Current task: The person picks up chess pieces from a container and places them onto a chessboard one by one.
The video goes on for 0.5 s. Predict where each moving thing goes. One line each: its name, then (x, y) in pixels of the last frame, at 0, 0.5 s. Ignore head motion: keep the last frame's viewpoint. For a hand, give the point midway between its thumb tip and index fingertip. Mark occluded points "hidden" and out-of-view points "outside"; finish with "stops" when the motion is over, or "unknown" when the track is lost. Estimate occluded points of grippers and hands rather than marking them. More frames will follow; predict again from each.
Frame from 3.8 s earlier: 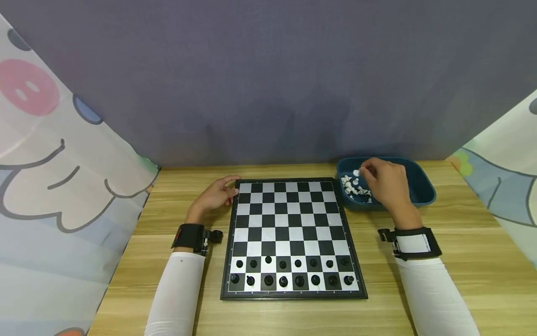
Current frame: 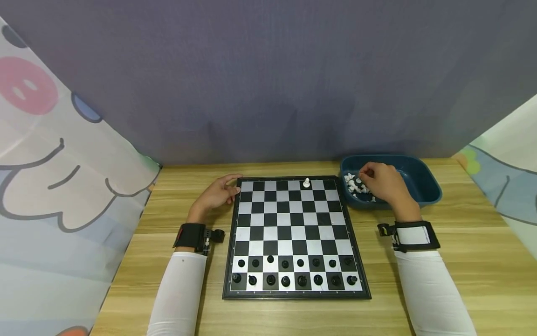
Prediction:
right hand: (362, 176) (364, 193)

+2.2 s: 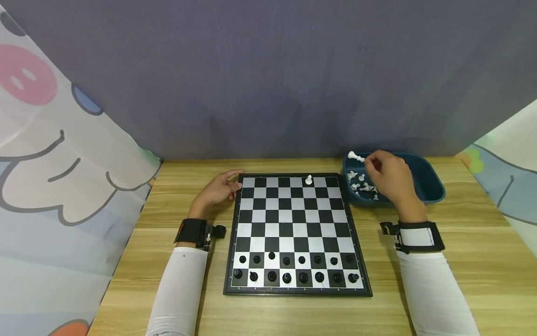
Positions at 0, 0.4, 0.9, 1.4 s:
white chess king: (356, 157) (345, 160) (329, 160) (307, 166)
right hand: (373, 162) (361, 163) (343, 163) (317, 165)

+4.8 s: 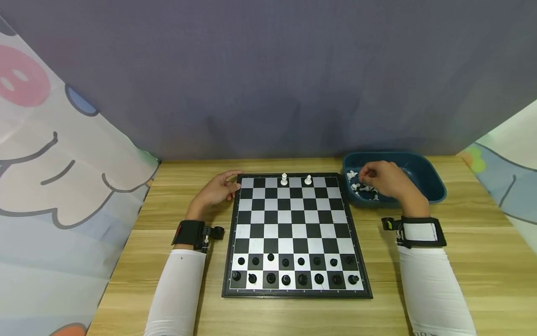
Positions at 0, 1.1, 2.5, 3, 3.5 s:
white chess queen: hidden hidden hidden (355, 181) (346, 170)
right hand: (364, 180) (354, 187) (355, 182) (358, 178) (352, 170)

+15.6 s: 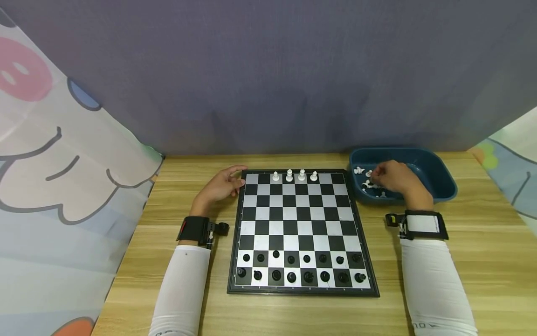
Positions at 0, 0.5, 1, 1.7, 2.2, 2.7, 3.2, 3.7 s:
white chess rook: hidden hidden hidden hidden hidden (366, 173) (346, 163) (325, 164)
right hand: (377, 179) (375, 179) (373, 185) (371, 176) (368, 175) (369, 167) (354, 162) (332, 163)

